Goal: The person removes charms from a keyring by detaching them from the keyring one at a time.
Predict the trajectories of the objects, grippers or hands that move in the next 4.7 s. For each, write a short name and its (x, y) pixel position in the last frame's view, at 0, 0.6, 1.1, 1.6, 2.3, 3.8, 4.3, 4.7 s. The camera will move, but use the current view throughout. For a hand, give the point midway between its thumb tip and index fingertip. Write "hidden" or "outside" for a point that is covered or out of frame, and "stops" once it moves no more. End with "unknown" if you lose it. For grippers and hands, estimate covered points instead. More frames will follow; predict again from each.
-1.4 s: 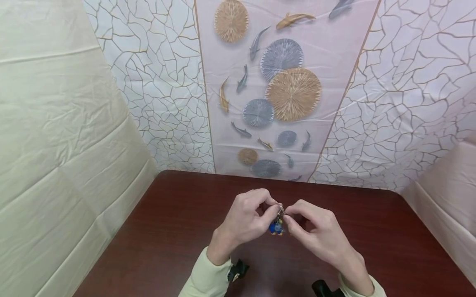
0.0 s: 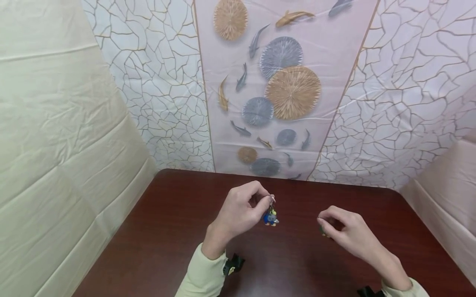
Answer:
green charm: (324, 231) (320, 233) (314, 233) (313, 234) (313, 233) (313, 233) hidden hidden
right hand: (323, 222) (319, 222) (315, 223) (315, 224) (320, 221) (305, 215) (293, 213) (284, 213)

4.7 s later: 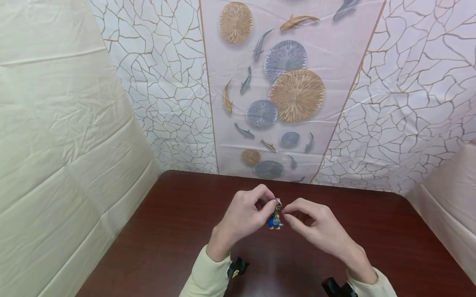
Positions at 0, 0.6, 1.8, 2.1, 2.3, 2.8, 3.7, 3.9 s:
gray charm with light blue tip: (276, 221) (274, 223) hidden hidden (280, 227) (284, 238) stops

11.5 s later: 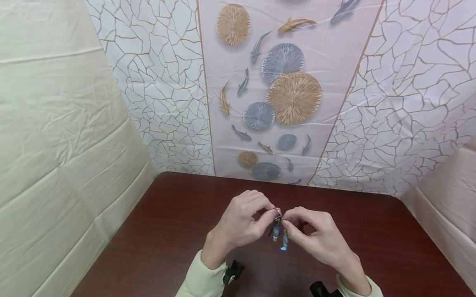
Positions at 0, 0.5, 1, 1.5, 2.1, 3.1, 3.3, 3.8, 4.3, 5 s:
gray charm with light blue tip: (285, 242) (289, 242) (307, 240) (319, 247) (330, 262) stops
right hand: (288, 225) (291, 224) (307, 225) (318, 234) (330, 249) (333, 247) (331, 242) (324, 234) (311, 227) (286, 221)

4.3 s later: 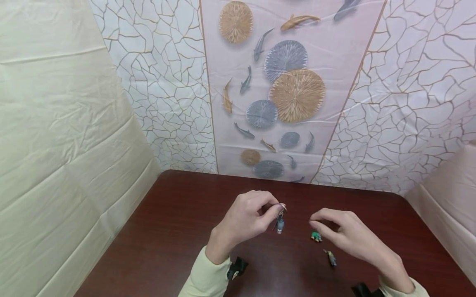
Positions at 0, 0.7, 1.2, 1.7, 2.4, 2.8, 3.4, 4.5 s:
metal keyring with keys: (282, 210) (280, 209) (279, 210) (277, 218) (275, 220) (278, 218) stops
blue charm with orange tip: (280, 224) (278, 225) (280, 226) (282, 232) (279, 235) (281, 233) stops
left hand: (285, 208) (282, 207) (281, 209) (276, 217) (275, 220) (279, 218) (281, 214) (282, 212)
right hand: (315, 225) (289, 218) (285, 218) (286, 223) (284, 226) (286, 224) stops

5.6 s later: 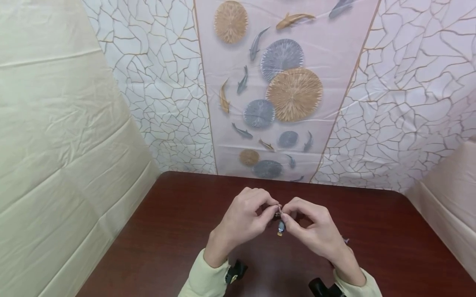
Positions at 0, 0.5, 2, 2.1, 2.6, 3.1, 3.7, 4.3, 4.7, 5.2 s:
metal keyring with keys: (278, 212) (280, 212) (279, 214) (278, 214) (281, 213) (282, 211) (281, 212) (279, 211) (279, 210) (271, 205)
blue charm with orange tip: (281, 228) (284, 227) (282, 229) (281, 229) (284, 228) (284, 227) (284, 228) (282, 227) (282, 227) (290, 234)
right hand: (287, 217) (290, 217) (288, 219) (288, 219) (291, 218) (291, 218) (291, 218) (289, 218) (287, 219) (294, 225)

